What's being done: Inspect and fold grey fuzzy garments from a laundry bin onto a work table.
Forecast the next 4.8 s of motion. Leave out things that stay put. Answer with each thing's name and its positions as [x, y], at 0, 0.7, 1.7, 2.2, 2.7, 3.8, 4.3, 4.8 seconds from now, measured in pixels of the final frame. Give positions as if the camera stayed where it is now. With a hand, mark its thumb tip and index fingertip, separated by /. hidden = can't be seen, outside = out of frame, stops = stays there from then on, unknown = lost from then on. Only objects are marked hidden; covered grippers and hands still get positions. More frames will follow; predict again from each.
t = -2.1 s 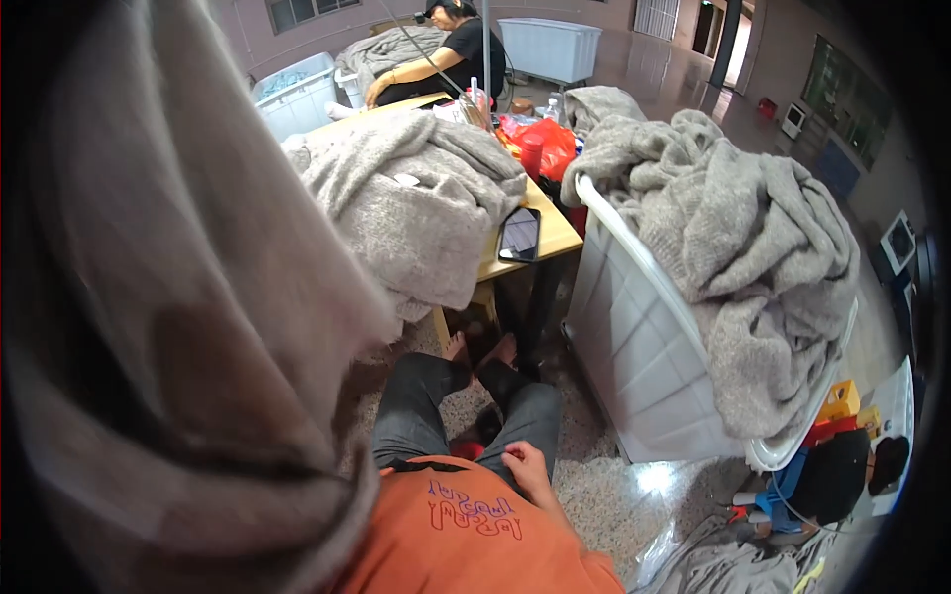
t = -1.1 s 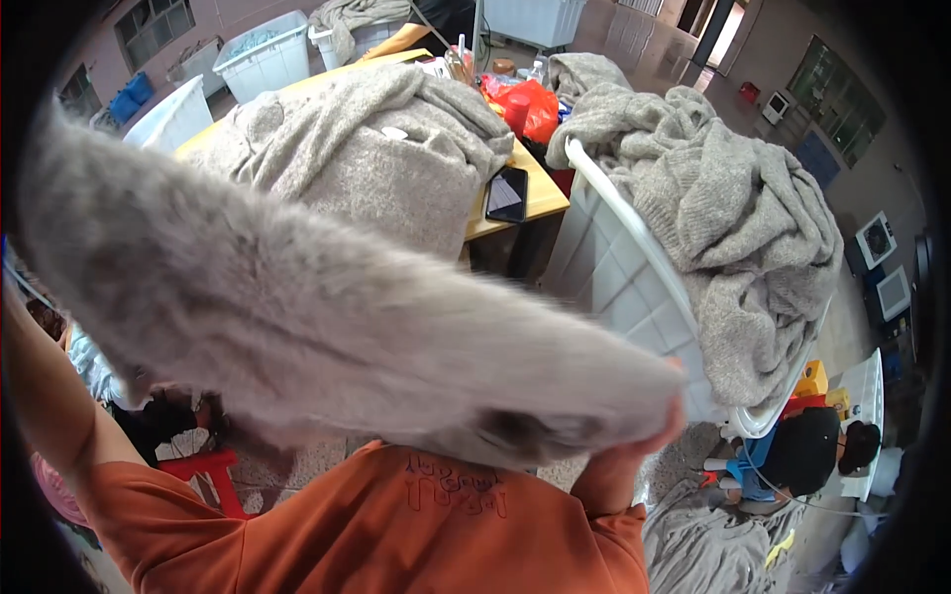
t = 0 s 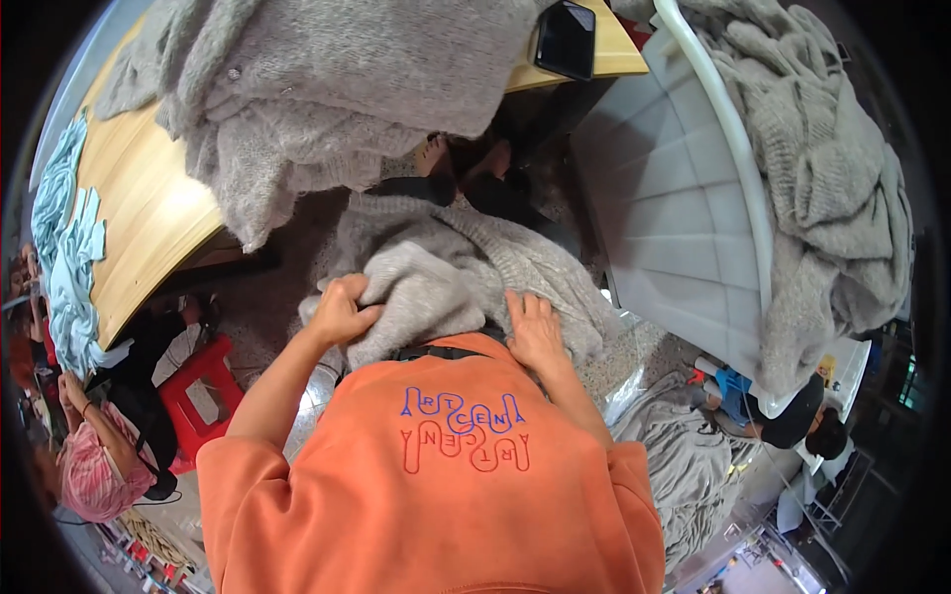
grey fuzzy cardigan: [446, 282] [458, 274] [434, 289] [549, 197] [508, 236] [472, 282] stops
left hand: [374, 302]/[371, 286] [421, 241]/[413, 242] [191, 366]/[191, 294] unknown
right hand: [515, 333]/[512, 293] [539, 298]/[532, 283] [648, 234]/[648, 226] [820, 471]/[864, 419] [775, 329]/[783, 317] [525, 300]/[532, 297] [486, 314]/[481, 306] [493, 311]/[489, 306]

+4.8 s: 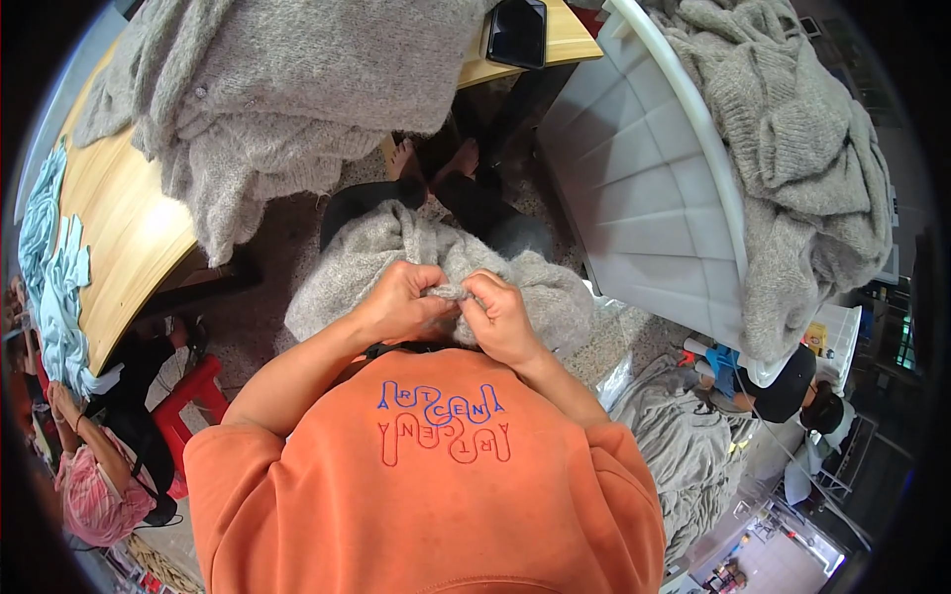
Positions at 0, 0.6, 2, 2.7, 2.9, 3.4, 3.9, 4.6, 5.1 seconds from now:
left hand: [449, 302]/[447, 302] [416, 259]/[424, 252] [441, 297]/[446, 291] [430, 289]/[437, 279] [437, 289]/[444, 281] [484, 284]/[503, 249] [473, 293]/[469, 296] [468, 303]/[468, 291] [464, 312]/[465, 309]
right hand: [464, 302]/[460, 298] [492, 325]/[496, 310] [465, 301]/[461, 292] [463, 290]/[464, 289] [469, 286]/[469, 284] [567, 313]/[561, 290] [503, 296]/[501, 269] [477, 294]/[472, 293] [476, 295]/[476, 295]

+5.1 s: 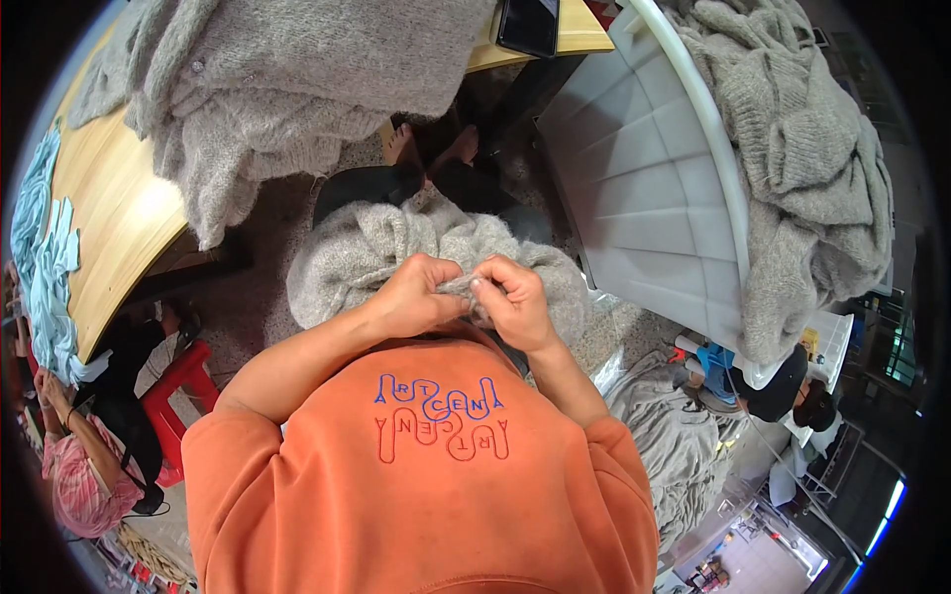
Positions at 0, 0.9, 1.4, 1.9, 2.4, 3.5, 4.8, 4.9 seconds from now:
left hand: [463, 302]/[464, 298] [457, 303]/[459, 298] [441, 250]/[452, 241] [441, 255]/[446, 245] [469, 286]/[471, 292] [453, 297]/[453, 293] [450, 275]/[450, 269] [453, 279]/[455, 273]
right hand: [476, 284]/[476, 285] [464, 289]/[470, 286] [492, 297]/[502, 274] [562, 289]/[562, 265] [490, 317]/[484, 305] [472, 301]/[463, 288] [525, 282]/[520, 260] [517, 283]/[512, 261]

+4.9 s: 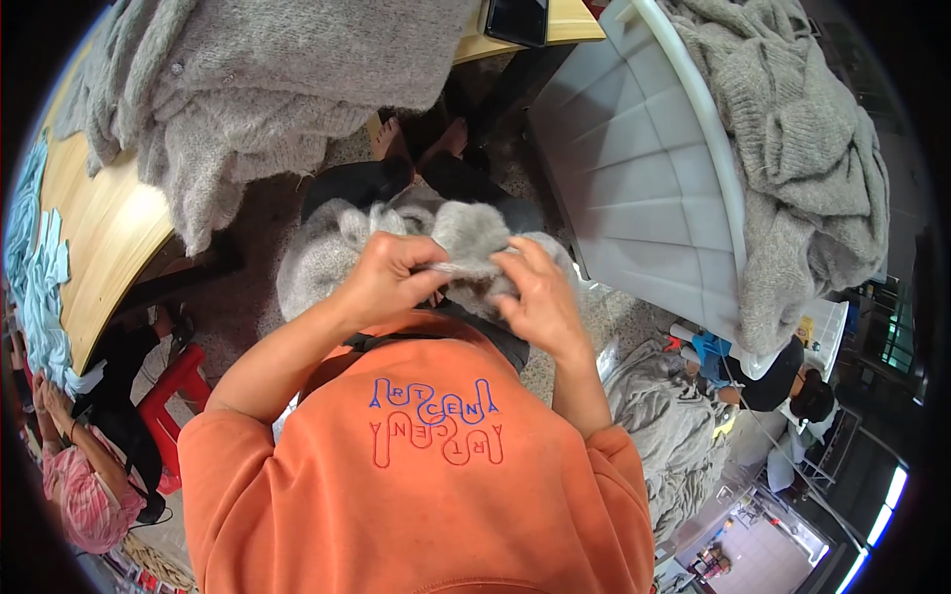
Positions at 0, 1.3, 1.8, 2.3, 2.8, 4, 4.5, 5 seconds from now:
grey fuzzy cardigan: [441, 252] [410, 263] [402, 256] [406, 260] [404, 247] [388, 246] [394, 247] [409, 256]
left hand: [445, 277]/[447, 270] [419, 317]/[423, 276] [385, 292]/[370, 298] [383, 277]/[371, 285] [356, 287]/[352, 274] [367, 274]/[368, 275] [398, 298]/[399, 294] [350, 310]/[346, 304]
right hand: [510, 279]/[505, 257] [440, 305]/[439, 310] [456, 277]/[458, 284] [454, 294]/[448, 284] [482, 271]/[469, 258] [392, 281]/[388, 282] [393, 283]/[394, 283] [436, 290]/[447, 248]

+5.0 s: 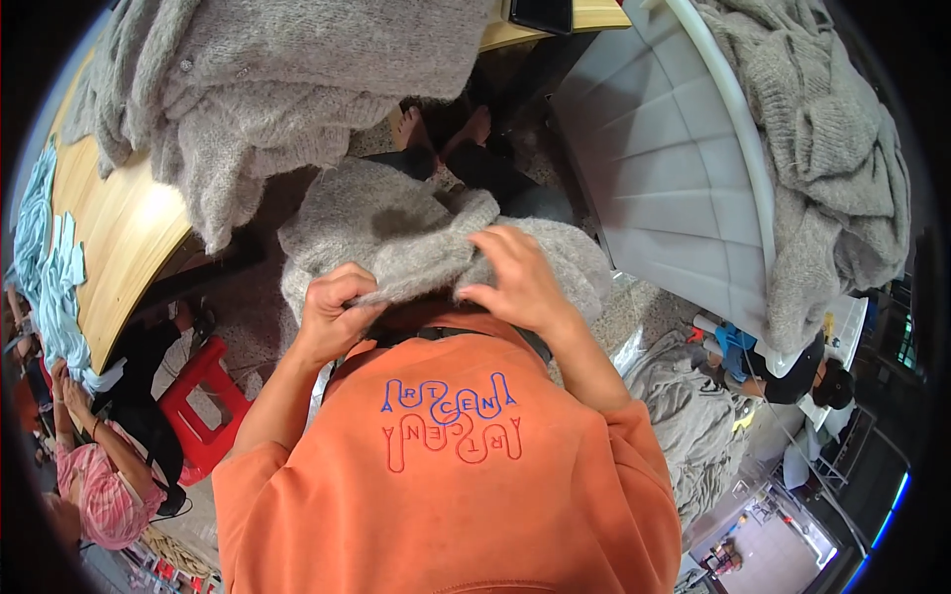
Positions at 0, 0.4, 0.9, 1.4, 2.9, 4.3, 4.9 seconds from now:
left hand: [378, 306]/[374, 300] [367, 291]/[366, 292] [397, 297]/[393, 294] [448, 302]/[445, 306] [437, 302]/[444, 292] [434, 299]/[437, 299] [421, 296]/[415, 295]
right hand: [466, 285]/[478, 242] [514, 288]/[520, 264] [494, 322]/[473, 307] [470, 319]/[460, 307] [467, 304]/[453, 288] [456, 297]/[455, 290] [449, 290]/[443, 271]

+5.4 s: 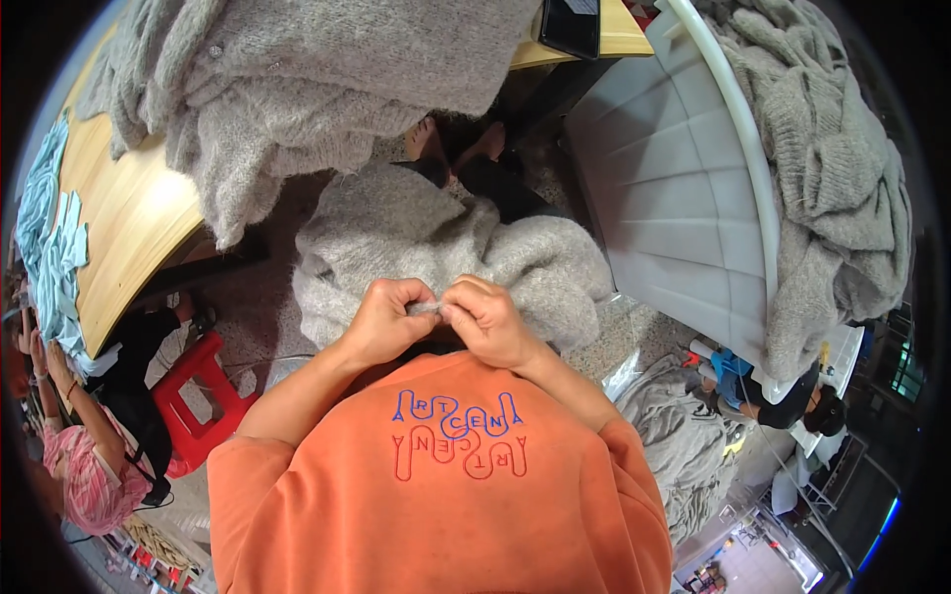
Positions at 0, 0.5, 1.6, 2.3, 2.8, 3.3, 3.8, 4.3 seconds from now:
grey fuzzy cardigan: [446, 260] [454, 258] [451, 267] [438, 261] [442, 264] [417, 293] [392, 290] [394, 290]
left hand: [440, 315]/[433, 312] [415, 270]/[410, 276] [385, 340]/[382, 338] [206, 206]/[193, 145] [217, 196]/[209, 139] [209, 198]/[205, 149] [228, 186]/[217, 133] [295, 289]/[239, 261]
right hand: [446, 311]/[449, 308] [499, 302]/[503, 274] [489, 319]/[478, 306] [497, 327]/[491, 310] [489, 324]/[485, 309] [465, 342]/[454, 329] [453, 340]/[437, 324] [455, 337]/[439, 311]

